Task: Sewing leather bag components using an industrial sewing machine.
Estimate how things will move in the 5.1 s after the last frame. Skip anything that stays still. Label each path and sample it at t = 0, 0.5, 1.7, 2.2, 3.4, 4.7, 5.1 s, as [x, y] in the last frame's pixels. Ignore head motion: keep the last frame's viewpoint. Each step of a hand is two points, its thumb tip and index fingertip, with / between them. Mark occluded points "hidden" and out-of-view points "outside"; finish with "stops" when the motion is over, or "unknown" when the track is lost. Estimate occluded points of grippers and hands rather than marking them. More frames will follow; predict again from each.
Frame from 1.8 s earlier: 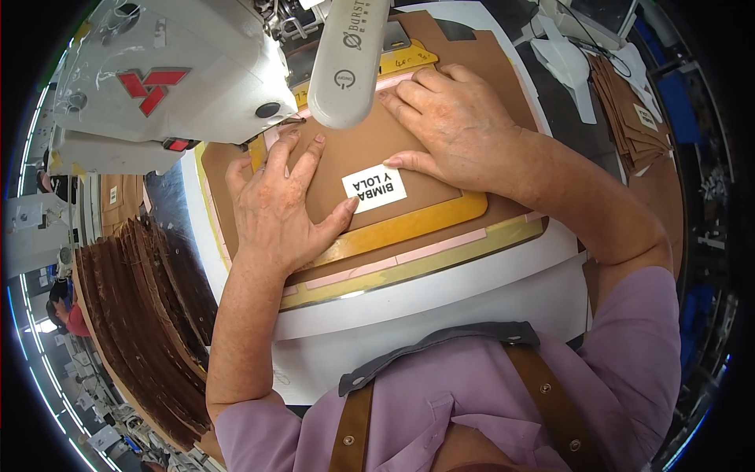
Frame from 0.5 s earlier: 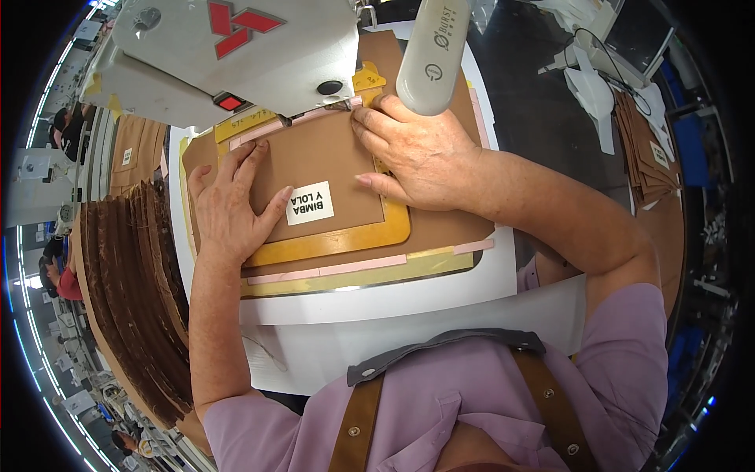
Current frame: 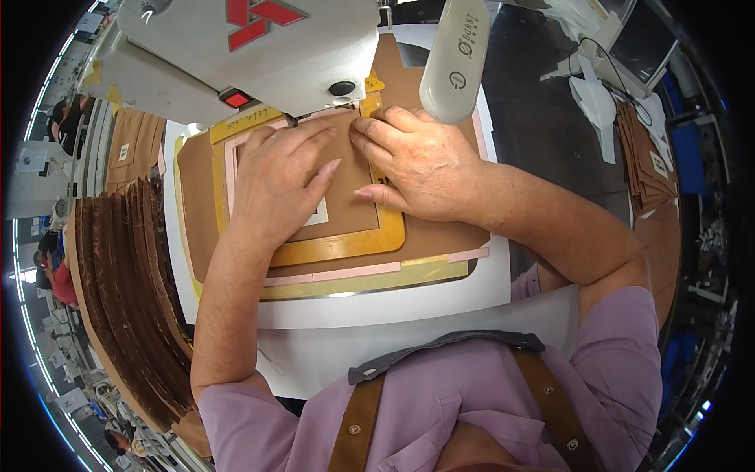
brown leather panel with labelled pocket: [335, 183] [345, 189] [340, 182] [335, 142] [345, 81] [350, 78] [419, 41]
left hand: [321, 161]/[323, 126] [346, 169]/[354, 127] [344, 171]/[348, 128] [332, 191]/[337, 155] [299, 146]/[311, 116] unknown
right hand: [367, 192]/[361, 137] [379, 195]/[374, 167] [375, 246]/[373, 226] [368, 235]/[368, 211] [364, 152]/[360, 108] [459, 71]/[485, 47] [521, 65]/[530, 51]

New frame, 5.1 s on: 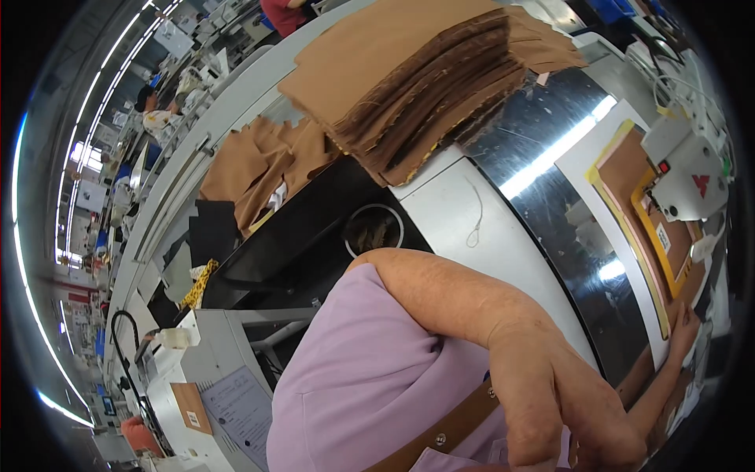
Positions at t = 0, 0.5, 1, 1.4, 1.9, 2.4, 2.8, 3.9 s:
brown leather panel with labelled pocket: [663, 230] [662, 222] [663, 233] [656, 269] [639, 444] [598, 459] [617, 465] [617, 465]
left hand: outside [643, 357]/[634, 344] [618, 199]/[619, 170] [607, 186]/[605, 177] [575, 427]/[584, 433] [580, 399]/[592, 401] [589, 286]/[591, 274] [623, 222]/[637, 229]
right hand: [681, 304]/[689, 304] [686, 296]/[688, 302] [681, 297]/[681, 304] [670, 331]/[671, 339] unknown

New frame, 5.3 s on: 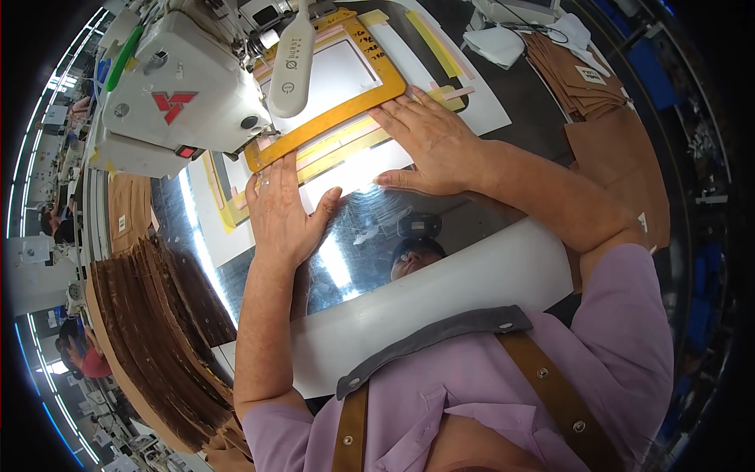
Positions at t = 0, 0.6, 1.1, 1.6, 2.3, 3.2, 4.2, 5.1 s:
plain brown leather panel: hidden [132, 362] [132, 362] [107, 324] [355, 241] [370, 280] [376, 201] [337, 100]
left hand: [336, 188]/[289, 152] [342, 185]/[291, 149] [135, 232]/[121, 239] [107, 316]/[103, 320] [398, 326]/[400, 292] [211, 319]/[208, 300] [230, 142]/[226, 144] [197, 175]/[189, 171]
right hand: [379, 182]/[378, 108] [377, 164]/[380, 106] [449, 122]/[448, 78] [467, 133]/[458, 101] [425, 103]/[376, 127] [463, 179]/[459, 161] [398, 66]/[402, 64] [389, 18]/[393, 10]

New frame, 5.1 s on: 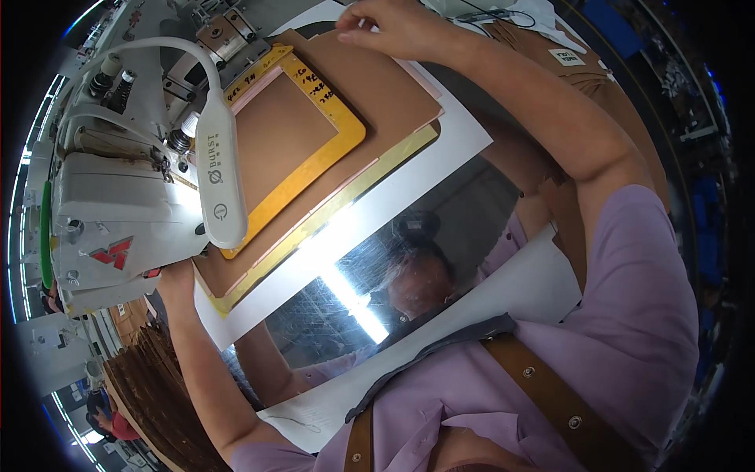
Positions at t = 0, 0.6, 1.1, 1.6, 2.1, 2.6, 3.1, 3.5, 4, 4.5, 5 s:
plain brown leather panel: [301, 147] [300, 134] [275, 155] [272, 164] [273, 154] [300, 149] [299, 144] [300, 141] [291, 145] stops
left hand: [180, 249]/[171, 245] [231, 274]/[202, 252] [252, 295]/[216, 264] [264, 295]/[226, 268] [262, 290]/[227, 256] [253, 299]/[228, 272] [245, 301]/[218, 274] [246, 305]/[217, 280] [238, 319]/[213, 301] [248, 324]/[225, 305] [255, 329]/[231, 310]
right hand: [337, 42]/[341, 29] [384, 78]/[384, 47] [382, 39]/[372, 14] [424, 107]/[399, 71] [446, 145]/[418, 104] [444, 154]/[430, 104] [446, 148]/[439, 102] [443, 152]/[441, 106] [552, 78]/[555, 67] stops

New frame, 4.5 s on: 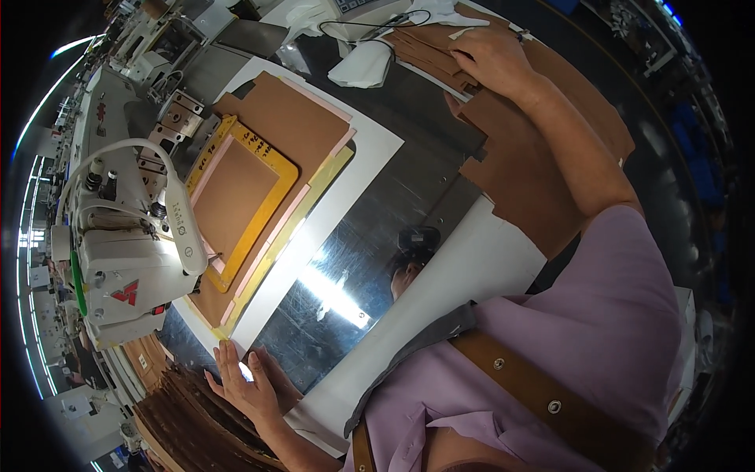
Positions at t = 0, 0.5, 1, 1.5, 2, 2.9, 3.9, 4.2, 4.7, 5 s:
small brown leather pocket with label: [454, 45] [453, 47] [367, 148] [342, 277] [262, 214] [246, 196] [244, 198] [242, 200] [234, 206] [233, 209]
left hand: [248, 355]/[227, 343] [254, 358]/[232, 346] [263, 328]/[258, 293] [290, 264]/[278, 253] unknown
right hand: [453, 55]/[456, 51] [455, 57]/[455, 54] [399, 182]/[396, 173] [296, 251]/[299, 237] [218, 206]/[222, 201] [237, 142]/[239, 137] [239, 145]/[238, 139] [228, 196]/[227, 172] [215, 221]/[208, 198] [211, 226]/[206, 201]

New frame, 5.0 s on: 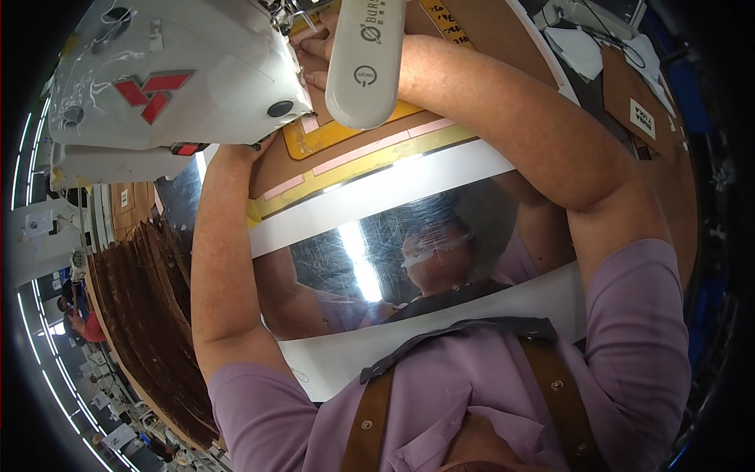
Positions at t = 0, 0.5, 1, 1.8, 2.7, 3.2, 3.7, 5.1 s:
small brown leather pocket with label: [354, 71] hidden hidden hidden hidden hidden [379, 80] [403, 147]
left hand: [273, 113]/[273, 95] [335, 165]/[324, 126] [340, 156]/[324, 123] [359, 160]/[324, 121] [381, 151]/[329, 111] [379, 151]/[332, 113] [370, 189]/[329, 144] [373, 196]/[353, 148]

